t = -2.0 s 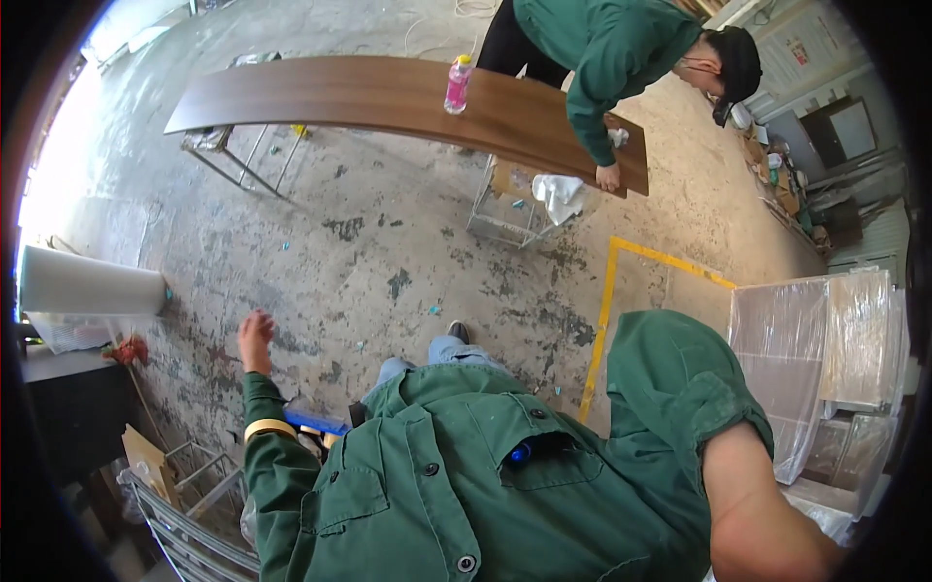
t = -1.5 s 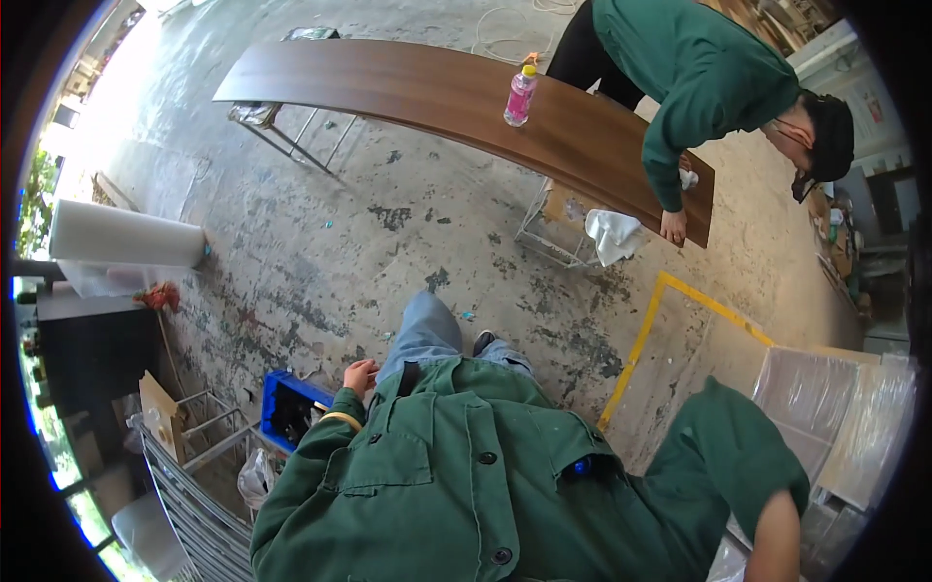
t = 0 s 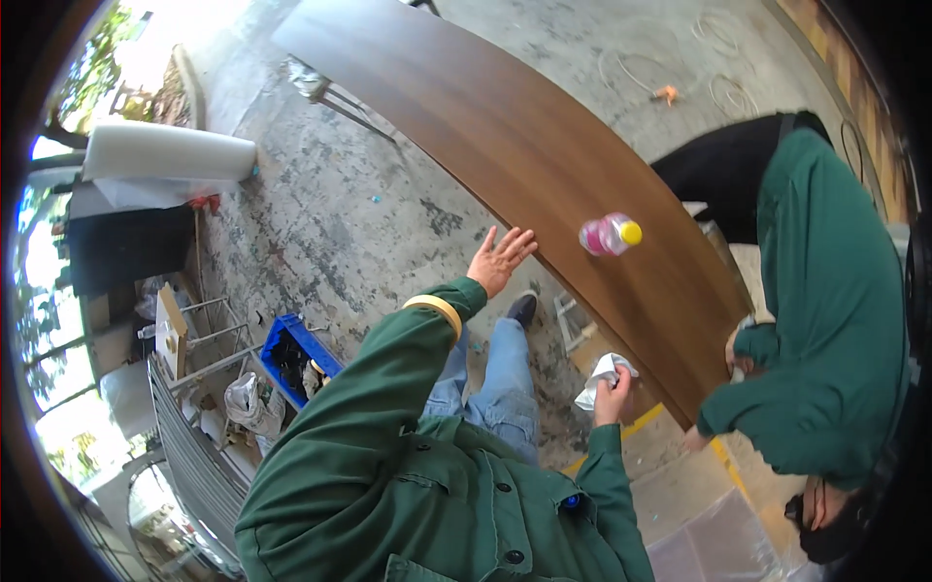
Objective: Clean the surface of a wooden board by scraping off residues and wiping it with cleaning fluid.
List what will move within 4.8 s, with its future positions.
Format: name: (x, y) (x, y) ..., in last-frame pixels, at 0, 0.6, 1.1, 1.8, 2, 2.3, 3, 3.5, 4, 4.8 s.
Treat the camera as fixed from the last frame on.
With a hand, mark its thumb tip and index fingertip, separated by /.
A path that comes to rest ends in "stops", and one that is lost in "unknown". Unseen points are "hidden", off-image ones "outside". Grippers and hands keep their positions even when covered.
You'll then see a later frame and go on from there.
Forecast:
white cloth: (603, 377) (385, 331) (267, 375) (319, 487) (337, 491) (336, 481) (397, 447) (424, 293) (482, 189) (434, 153)
small metal scraper blade: hidden hidden hidden hidden hidden hidden hidden hidden (573, 469) (607, 337)
left hand: (508, 274)/(531, 239) (368, 343)/(344, 300) (263, 398)/(261, 387) (330, 495)/(335, 493) (348, 500)/(357, 497) (346, 488)/(360, 482) (410, 448)/(422, 435) (425, 275)/(429, 264) (493, 211)/(482, 194) (454, 175)/(446, 166)
right hand: (603, 378)/(613, 364) (392, 323)/(385, 321) (262, 338)/(270, 340) (258, 520)/(260, 519) (280, 524)/(280, 522) (289, 516)/(291, 516) (297, 534)/(299, 535) (466, 553)/(470, 551) (561, 467)/(568, 462) (582, 326)/(592, 319)

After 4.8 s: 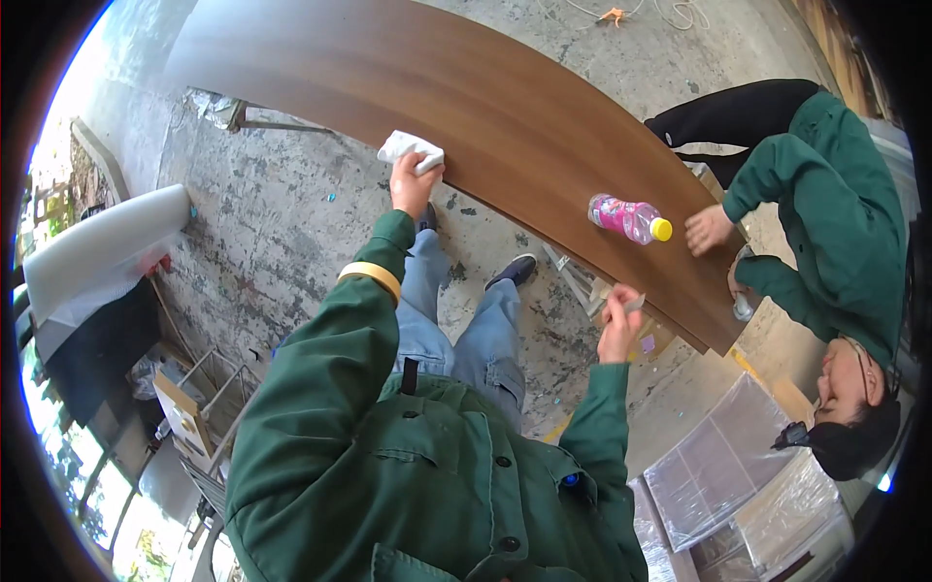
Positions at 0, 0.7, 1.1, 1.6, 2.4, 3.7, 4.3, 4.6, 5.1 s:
white cloth: (411, 150) (431, 195) (506, 206) (538, 247) (532, 236) (500, 226) (533, 215) (418, 165) (493, 210)
pink-labelled bottle with yellow cap: (628, 220) (626, 215) (564, 273) (595, 319) (612, 323) (590, 264) (650, 209) stops
small metal scraper blade: (633, 304) hidden hidden hidden hidden hidden hidden (656, 281) (615, 284)
left hand: (438, 168)/(426, 159) (402, 167)/(429, 157) (492, 187)/(510, 174) (533, 222)/(546, 210) (514, 212)/(524, 201) (462, 200)/(482, 192) (547, 246)/(563, 237) (432, 181)/(442, 169) (521, 226)/(530, 219)
right hand: (609, 299)/(616, 289) (603, 226)/(629, 201) (564, 294)/(575, 263) (588, 332)/(609, 310) (607, 329)/(632, 320) (584, 280)/(599, 255) (628, 215)/(647, 204) (639, 273)/(647, 265) (613, 291)/(604, 288)

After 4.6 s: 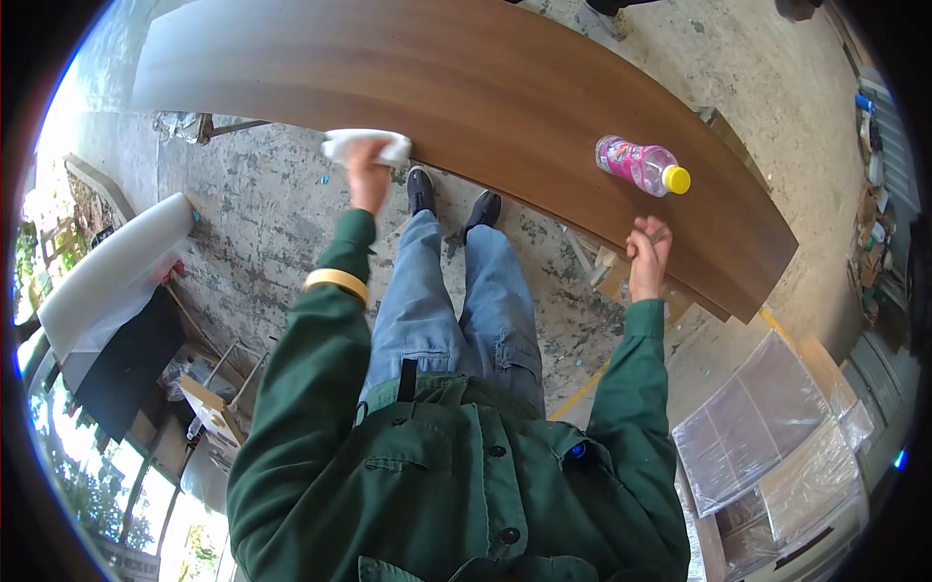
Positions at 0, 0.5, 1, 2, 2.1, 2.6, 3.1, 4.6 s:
white cloth: (366, 145) (453, 178) (472, 179) (405, 153) (402, 153) (370, 149) (516, 197) (413, 163)
small metal scraper blade: (657, 236) (611, 240) (618, 238) (567, 211) (556, 207) (436, 188) (554, 277) (527, 281)
left hand: (385, 158)/(392, 143) (489, 190)/(497, 182) (506, 194)/(514, 185) (431, 167)/(431, 155) (428, 166)/(428, 155) (396, 159)/(388, 136) (551, 223)/(560, 212) (428, 171)/(429, 159)
right hand: (635, 228)/(645, 217) (609, 249)/(599, 246) (612, 243)/(605, 242) (559, 219)/(549, 219) (552, 214)/(541, 215) (442, 196)/(436, 202) (548, 283)/(538, 283) (523, 287)/(518, 285)

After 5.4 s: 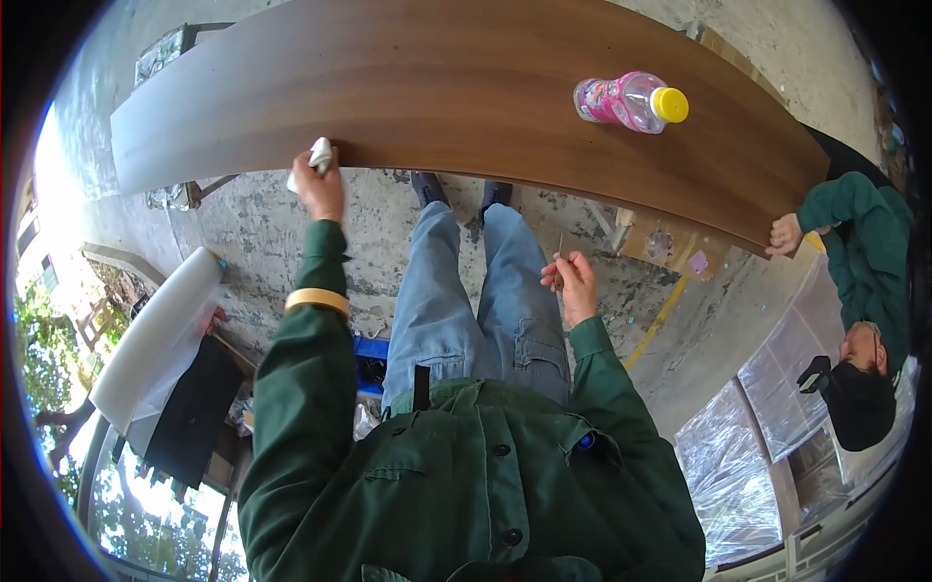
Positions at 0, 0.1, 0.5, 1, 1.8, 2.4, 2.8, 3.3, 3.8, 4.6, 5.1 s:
white cloth: (315, 160) (360, 163) (444, 168) (488, 164) (555, 160) (261, 162) (206, 166) (301, 159) (212, 169) (235, 164) (312, 174)
small metal scraper blade: (561, 247) (554, 243) (570, 244) (567, 255) (537, 234) (515, 220) (371, 213) (375, 219) (417, 223) (430, 214) (395, 217)
left hand: (333, 149)/(314, 150) (375, 163)/(361, 153) (464, 168)/(445, 155) (521, 207)/(535, 186) (577, 207)/(602, 177) (288, 175)/(270, 144) (232, 168)/(207, 152) (330, 192)/(320, 150) (231, 171)/(215, 154) (245, 158)/(230, 164) (306, 160)/(304, 163)
right hand: (559, 258)/(555, 259) (551, 254)/(546, 256) (567, 256)/(565, 259) (558, 261)/(557, 267) (576, 277)/(574, 283) (518, 225)/(517, 228) (366, 223)/(367, 226) (370, 229)/(372, 234) (414, 234)/(410, 235) (425, 225)/(422, 226) (392, 229)/(390, 231)

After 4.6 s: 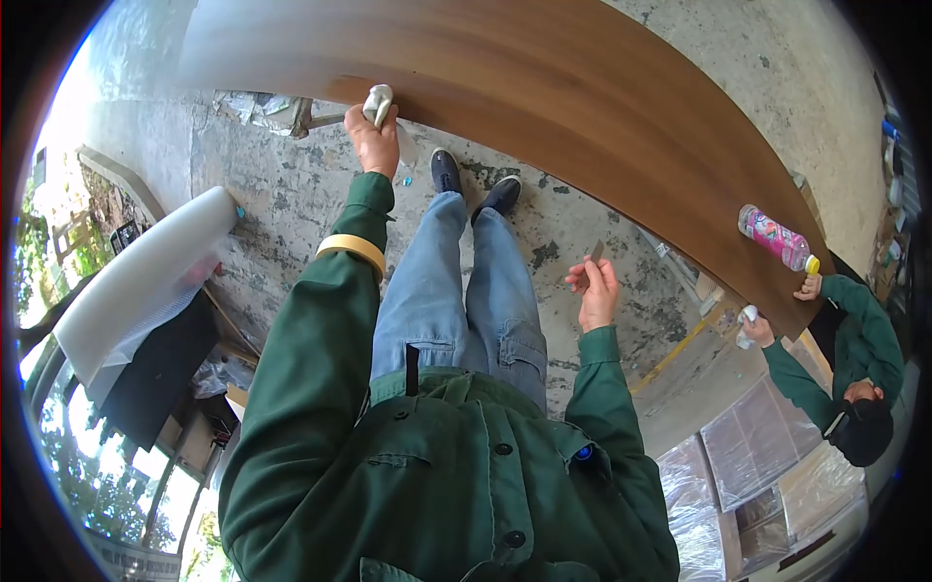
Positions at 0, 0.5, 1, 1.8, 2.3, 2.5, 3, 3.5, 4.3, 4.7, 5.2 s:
white cloth: (380, 109) (486, 164) (318, 94) (452, 130) (490, 155) (517, 178) (513, 165) (555, 167) (395, 93) (550, 156) (336, 104)
small metal scraper blade: (597, 252) (570, 245) (561, 242) (584, 292) (596, 279) (627, 276) hidden hidden hidden hidden hidden
left hand: (397, 108)/(373, 106) (488, 147)/(474, 147) (346, 108)/(337, 83) (448, 133)/(464, 119) (490, 140)/(496, 111) (506, 141)/(525, 124) (490, 166)/(496, 132) (458, 139)/(455, 136) (387, 107)/(387, 89) (570, 195)/(581, 190) (357, 108)/(350, 103)
right hand: (589, 260)/(585, 259) (563, 255)/(559, 255) (556, 252)/(552, 252) (581, 303)/(582, 299) (609, 279)/(605, 282) (608, 275)/(595, 272) (581, 233)/(588, 229) (681, 203)/(685, 210) (570, 296)/(571, 287) (566, 318)/(563, 312) (571, 294)/(567, 289)

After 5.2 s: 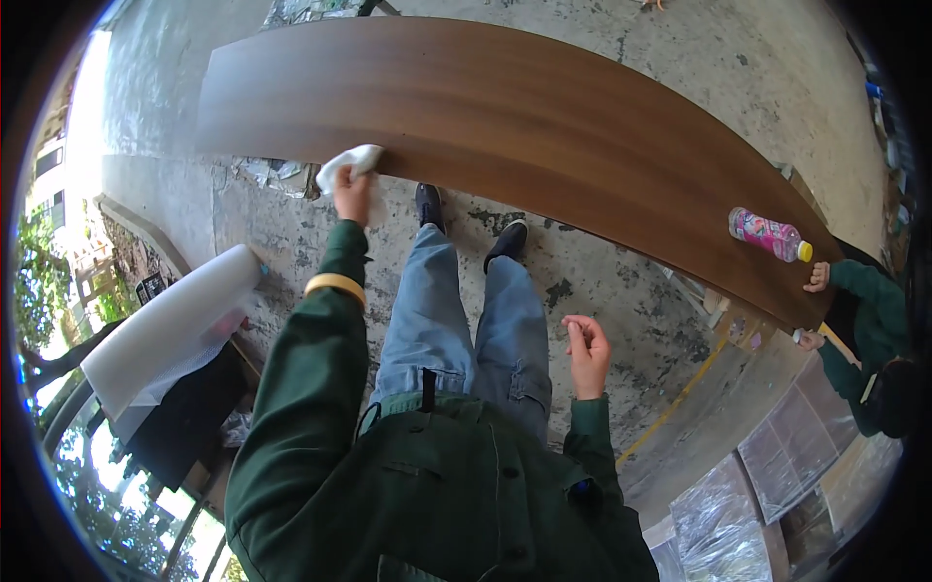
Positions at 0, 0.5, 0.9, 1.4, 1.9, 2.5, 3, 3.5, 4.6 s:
white cloth: (351, 169) (475, 199) (383, 186) (423, 167) (249, 154) (283, 164) (252, 165) (307, 166) (341, 166)
left hand: (370, 171)/(363, 167) (492, 203)/(479, 197) (390, 173)/(380, 172) (447, 193)/(445, 176) (252, 148)/(248, 152) (296, 168)/(290, 155) (270, 154)/(264, 153) (312, 164)/(308, 159) (350, 168)/(340, 164)
right hand: (573, 324)/(570, 320) (561, 318)/(564, 308) (569, 265)/(568, 262) (524, 155)/(518, 157) (474, 97)/(471, 116) (494, 96)/(488, 118) (476, 94)/(475, 116) (452, 92)/(456, 115) (439, 89)/(452, 111)

